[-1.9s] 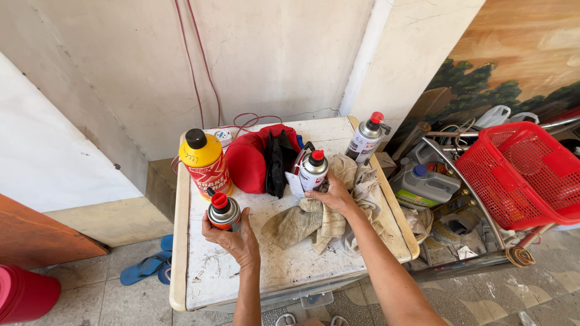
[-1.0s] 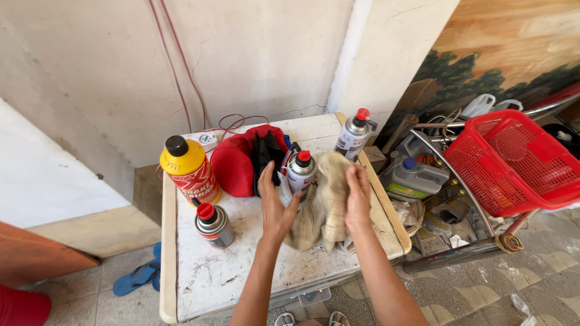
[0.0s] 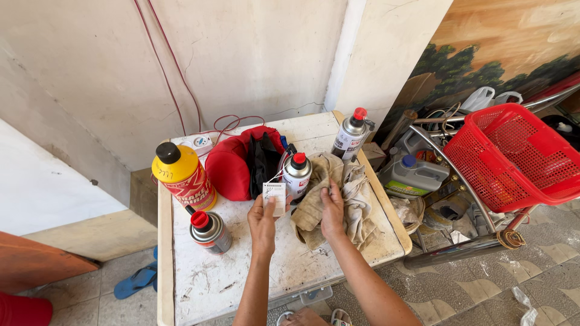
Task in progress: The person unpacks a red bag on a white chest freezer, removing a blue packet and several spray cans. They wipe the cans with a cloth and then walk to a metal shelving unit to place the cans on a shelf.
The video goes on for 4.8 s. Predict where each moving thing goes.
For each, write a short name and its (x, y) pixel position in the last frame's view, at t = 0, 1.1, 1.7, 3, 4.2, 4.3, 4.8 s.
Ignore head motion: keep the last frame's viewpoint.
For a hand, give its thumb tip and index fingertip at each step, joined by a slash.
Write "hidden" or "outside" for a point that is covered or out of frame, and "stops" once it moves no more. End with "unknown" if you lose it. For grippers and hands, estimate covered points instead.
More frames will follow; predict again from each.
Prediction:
white spray can with paper tag: (296, 176) (297, 177) (298, 173) (271, 196) (263, 232) (265, 237) (253, 253)
white spray can with red cap: (350, 136) (350, 136) (350, 136) (350, 136) (301, 180) (293, 187) (272, 208)
stained beige cloth: (317, 206) (320, 207) (320, 210) (315, 233) stops
left hand: (273, 196)/(279, 189) (309, 189)/(281, 166) (312, 179)/(286, 158) (292, 202)/(256, 180) (283, 233)/(242, 219) (286, 237)/(245, 223) (276, 249)/(231, 239)
right hand: (324, 188)/(324, 176) (323, 192)/(324, 177) (322, 194)/(325, 181) (340, 155)/(381, 135) (300, 197)/(299, 163) (293, 206)/(289, 172) (280, 230)/(260, 203)

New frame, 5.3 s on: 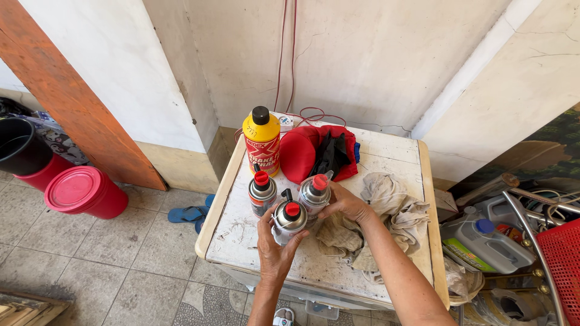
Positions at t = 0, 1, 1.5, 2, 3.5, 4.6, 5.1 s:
orange and black spray can: (263, 195) (263, 195) (255, 194) (246, 161) (484, 243) (369, 209) (403, 223)
white spray can with paper tag: (289, 223) (285, 226) (285, 226) (285, 226) (285, 226) (293, 223) (307, 234)
left hand: (308, 233)/(277, 206) (269, 205)/(241, 178) (269, 204)/(248, 180) (265, 177)/(229, 143) (458, 241)/(442, 204) (315, 244)/(282, 200) (328, 259)/(303, 205)
right hand: (319, 222)/(303, 187) (278, 195)/(285, 175) (261, 199)/(264, 176) (257, 190)/(267, 147) (454, 248)/(501, 233) (348, 220)/(377, 196) (378, 232)/(413, 208)

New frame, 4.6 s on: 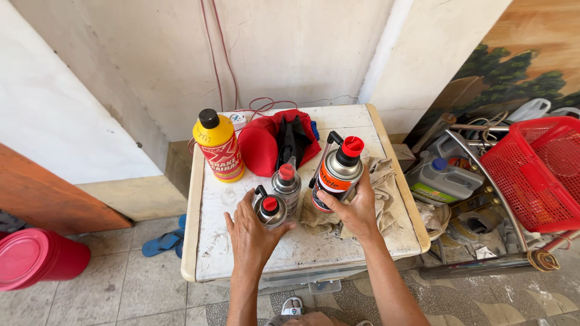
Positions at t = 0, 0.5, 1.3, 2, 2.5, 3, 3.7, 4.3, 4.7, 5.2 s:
orange and black spray can: (336, 177) (370, 180) outside outside outside outside outside outside outside outside
white spray can with paper tag: (270, 213) (286, 219) (504, 201) outside outside outside outside outside outside outside
left hand: (295, 226)/(252, 193) (311, 235)/(272, 191) (554, 227)/(528, 166) outside outside outside outside outside outside outside
right hand: (319, 193)/(340, 162) (350, 196)/(375, 164) (576, 235)/outside outside outside outside outside outside outside outside

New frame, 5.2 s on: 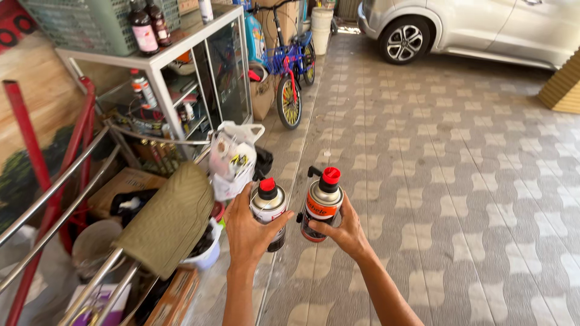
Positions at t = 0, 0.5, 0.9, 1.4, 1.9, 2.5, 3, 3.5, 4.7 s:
orange and black spray can: (322, 206) (333, 140) (311, 102) (287, 68) (275, 41) (244, 19) (213, 6) (201, 10) (220, 31)
white spray can with paper tag: (268, 210) (288, 153) (276, 113) (256, 80) (247, 54) (217, 26) (191, 19) (183, 13) (194, 17)
left hand: (291, 215)/(249, 182) (311, 146)/(277, 125) (293, 101)/(266, 86) (272, 67)/(247, 53) (263, 39)/(240, 29) (232, 11)/(209, 1) (205, 4)/outside outside outside
right hand: (310, 225)/(325, 188) (326, 152)/(334, 128) (305, 111)/(312, 94) (283, 76)/(287, 61) (274, 47)/(272, 35) (244, 25)/(241, 14) (214, 11)/(210, 2) (202, 15)/(197, 8) (229, 34)/(213, 31)

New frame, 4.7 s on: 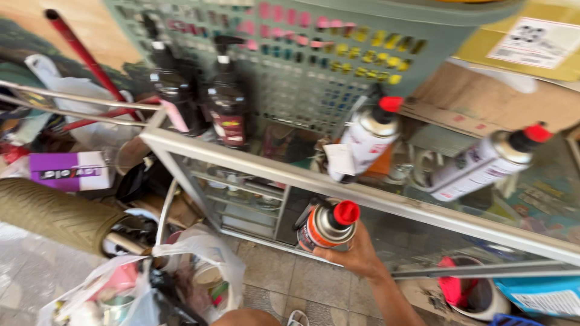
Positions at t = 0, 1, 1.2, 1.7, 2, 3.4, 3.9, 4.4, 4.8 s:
orange and black spray can: (326, 226) (202, 190) (197, 177) (195, 159) (199, 162) (200, 139) (205, 141) stops
orange and black spray can: (202, 127) (202, 127) (202, 127) (202, 127) (202, 127) hidden hidden (238, 126) (239, 128)
left hand: (250, 303)/(283, 260) (202, 208)/(205, 199) (207, 203)/(204, 190) (213, 185)/(202, 171) (214, 182)/(198, 166) (224, 169)/(219, 149) (228, 176)/(221, 154) stops
right hand: (316, 256)/(324, 207) (209, 207)/(218, 182) (203, 193)/(215, 166) (202, 173)/(211, 157) (226, 170)/(229, 162) (233, 141)/(236, 131) (237, 117)/(239, 103) (249, 113)/(247, 108) (254, 115)/(250, 106)

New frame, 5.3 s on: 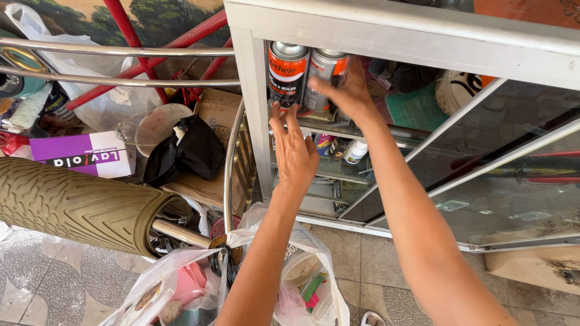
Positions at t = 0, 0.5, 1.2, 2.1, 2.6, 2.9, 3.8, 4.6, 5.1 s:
orange and black spray can: (286, 74) (286, 74) (287, 71) (310, 98) stops
orange and black spray can: (324, 80) (324, 88) (329, 83) (354, 104) stops
left hand: (306, 141)/(292, 104) (309, 139)/(294, 101) (313, 141)/(294, 101) (324, 163)/(324, 140) (493, 163)/(468, 180) outside outside outside outside
right hand: (310, 88)/(340, 47) (326, 122)/(346, 65) (308, 103)/(341, 72) (327, 129)/(356, 98) (556, 162)/(558, 152) outside outside outside outside

